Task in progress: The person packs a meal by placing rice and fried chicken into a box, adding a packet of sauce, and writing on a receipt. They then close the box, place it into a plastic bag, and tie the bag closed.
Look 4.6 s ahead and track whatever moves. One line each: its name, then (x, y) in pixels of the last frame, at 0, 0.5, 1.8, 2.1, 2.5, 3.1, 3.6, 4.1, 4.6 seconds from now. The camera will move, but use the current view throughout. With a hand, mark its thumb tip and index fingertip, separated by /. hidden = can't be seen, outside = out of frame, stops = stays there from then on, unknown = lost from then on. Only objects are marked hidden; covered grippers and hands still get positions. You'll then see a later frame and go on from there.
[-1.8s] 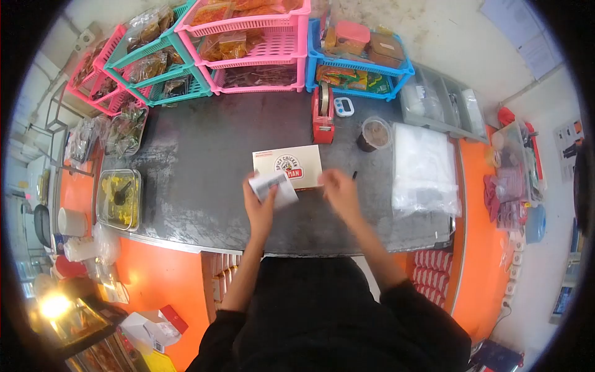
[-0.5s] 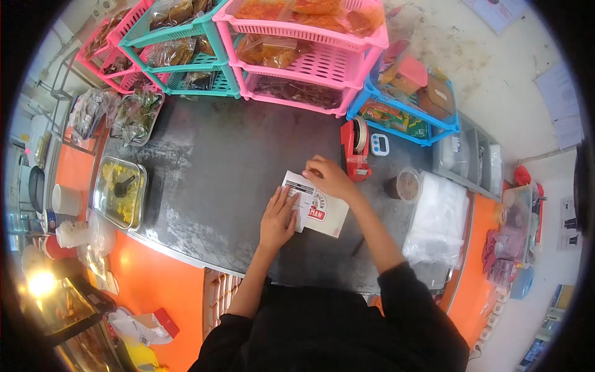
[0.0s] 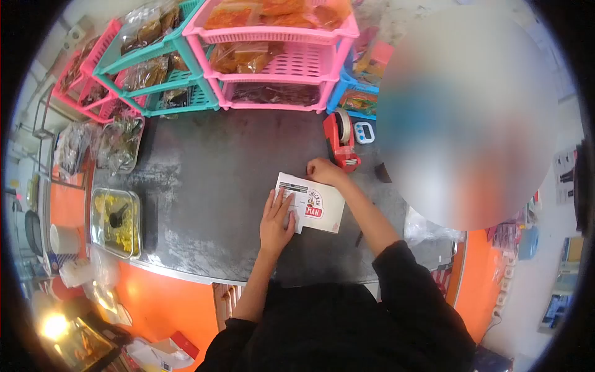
printed paper receipt: (291, 201) (303, 213) hidden hidden (299, 216) stops
clear plastic carrier bag: (433, 199) (433, 199) (553, 232) (496, 271) (451, 286) (444, 262) (456, 282) (376, 276) (360, 273)
left hand: (291, 210)/(292, 193) (308, 226)/(302, 207) (456, 210)/(458, 184) (487, 263)/(492, 246) (458, 259)/(445, 242) (425, 257)/(421, 254) (418, 275)/(423, 274) (344, 296)/(334, 286) (320, 279)/(320, 275)
right hand: (302, 176)/(309, 172) (384, 227)/(385, 221) (555, 226)/(552, 225) (497, 272)/(498, 267) (483, 257)/(472, 246) (460, 255)/(470, 248) (494, 259)/(491, 267) (409, 248)/(414, 239) (368, 268)/(373, 246)

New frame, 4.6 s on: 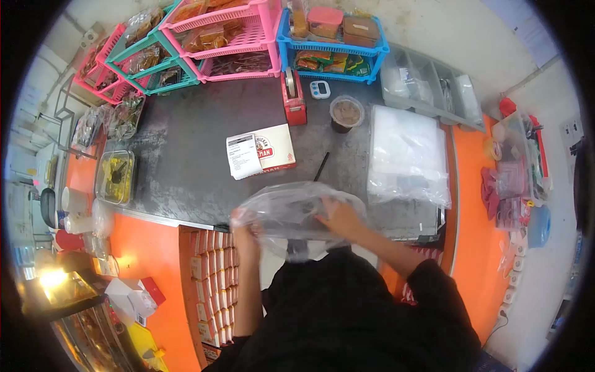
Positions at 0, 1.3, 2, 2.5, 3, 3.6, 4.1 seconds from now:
clear plastic carrier bag: (299, 216) (320, 210) (325, 205) (332, 203) (348, 204) (338, 198) (338, 198)
clear disposable glove: hidden (427, 84) (437, 89) (433, 90) (454, 94) (424, 183) (469, 173)
clear disposable glove: hidden hidden hidden hidden (439, 89) (409, 166) (444, 73)
left hand: (249, 210)/(252, 209) (331, 218)/(320, 196) (317, 239)/(315, 231) (328, 233)/(332, 225) (371, 214)/(381, 206) (406, 159)/(406, 156) (462, 62)/(463, 55)
right hand: (318, 219)/(325, 195) (423, 87)/(424, 85) (440, 81)/(440, 82) (440, 87)/(442, 90) (455, 95)/(452, 97) (435, 158)/(430, 156) (475, 183)/(478, 173)

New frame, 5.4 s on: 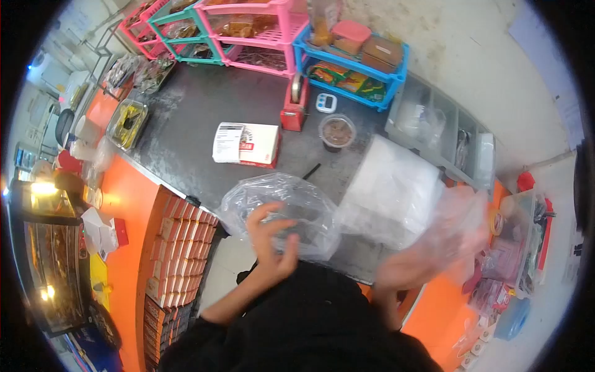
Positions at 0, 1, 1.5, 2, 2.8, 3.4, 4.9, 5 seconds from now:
white and red meal box: (249, 144) (233, 142) (240, 199) (247, 202) (257, 204) (270, 211) (250, 211) (250, 211)
printed paper receipt: (228, 143) (208, 135) (219, 197) (224, 197) (233, 199) hidden (231, 200) (231, 200)
clear plastic carrier bag: (281, 214) (240, 209) (249, 206) (241, 204) (220, 193) (268, 202) (271, 211) (263, 209)
clear disposable glove: (451, 232) (221, 205) hidden hidden hidden hidden hidden hidden
left hand: (291, 232)/(291, 217) (206, 221)/(193, 194) (211, 225)/(205, 191) (190, 222)/(196, 188) (194, 192)/(185, 167) (276, 205)/(282, 184) (248, 199)/(245, 190) (248, 200)/(245, 191)
right hand: (402, 242)/(414, 223) (227, 160)/(213, 126) (243, 220)/(224, 191) (246, 226)/(230, 192) (245, 222)/(234, 187) (241, 219)/(231, 190) (295, 233)/(319, 182) (270, 229)/(289, 184)

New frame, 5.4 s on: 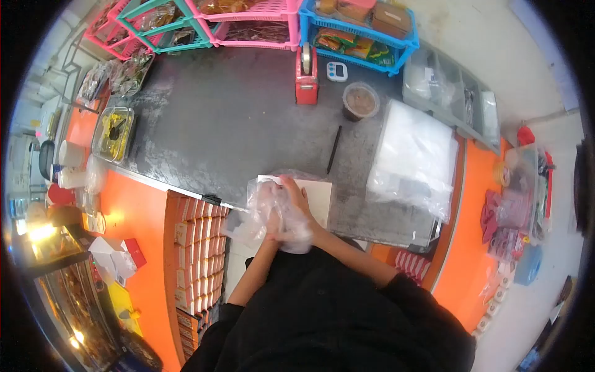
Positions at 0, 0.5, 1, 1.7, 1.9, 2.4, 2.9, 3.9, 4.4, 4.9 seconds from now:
white and red meal box: (297, 203) (317, 203) (315, 203) (274, 208) (233, 177) (251, 183) (300, 195) (292, 200) (273, 177) (271, 177)
printed paper receipt: (268, 191) hidden hidden hidden hidden hidden (277, 189) (264, 196) (241, 179) (240, 178)
clear plastic carrier bag: (284, 212) (294, 234) (291, 180) (277, 213) (224, 161) (268, 180) (308, 205) (296, 208) (276, 186) (268, 181)
left hand: (292, 204)/(280, 192) (297, 203)/(306, 179) (321, 219)/(324, 207) (293, 212)/(294, 202) (226, 158)/(224, 153) (241, 175)/(247, 165) (297, 198)/(298, 192) (281, 204)/(274, 195) (266, 183)/(253, 175) (263, 177)/(258, 168)
right hand: (277, 205)/(285, 181) (281, 227)/(279, 222) (275, 183)/(277, 126) (268, 209)/(252, 173) (273, 196)/(283, 161) (272, 183)/(253, 159) (395, 82)/(397, 73) (442, 79)/(441, 83) (423, 81)/(422, 83) (434, 77)/(433, 77)

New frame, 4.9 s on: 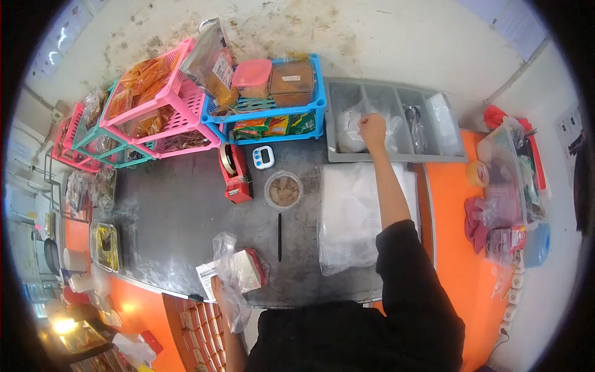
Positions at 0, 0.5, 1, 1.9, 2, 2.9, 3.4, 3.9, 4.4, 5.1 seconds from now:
white and red meal box: (234, 273) (235, 274) (233, 272) (233, 270) (233, 270) (233, 270) (233, 270) (233, 270) (233, 270) (248, 292)
printed paper receipt: (209, 280) (210, 279) (213, 275) (207, 280) (207, 280) (207, 280) (207, 280) (207, 280) (207, 280) (221, 298)
clear plastic carrier bag: (232, 277) (239, 278) (225, 272) (221, 270) (215, 273) (212, 273) (210, 274) (218, 280) (233, 278) (251, 310)
thin white cable tie: (361, 123) (373, 118) (255, 281) (233, 285) (230, 285) (224, 283) (223, 284) (227, 276) hidden hidden
left hand: (227, 276)/(223, 268) (228, 279)/(224, 274) (225, 276)/(226, 269) (222, 283)/(219, 275) (221, 281)/(219, 273) (225, 277)/(223, 270) (225, 278)/(222, 270) (222, 281)/(224, 275) (221, 285)/(217, 276) (212, 315)/(204, 309)
right hand: (362, 119)/(362, 119) (372, 113)/(375, 113) (259, 289)/(258, 284) (233, 287)/(236, 282) (227, 283)/(232, 279) (227, 281)/(229, 283) (224, 282)/(229, 286) (225, 278)/(224, 275) (243, 277)/(245, 271) (262, 307)/(260, 309)

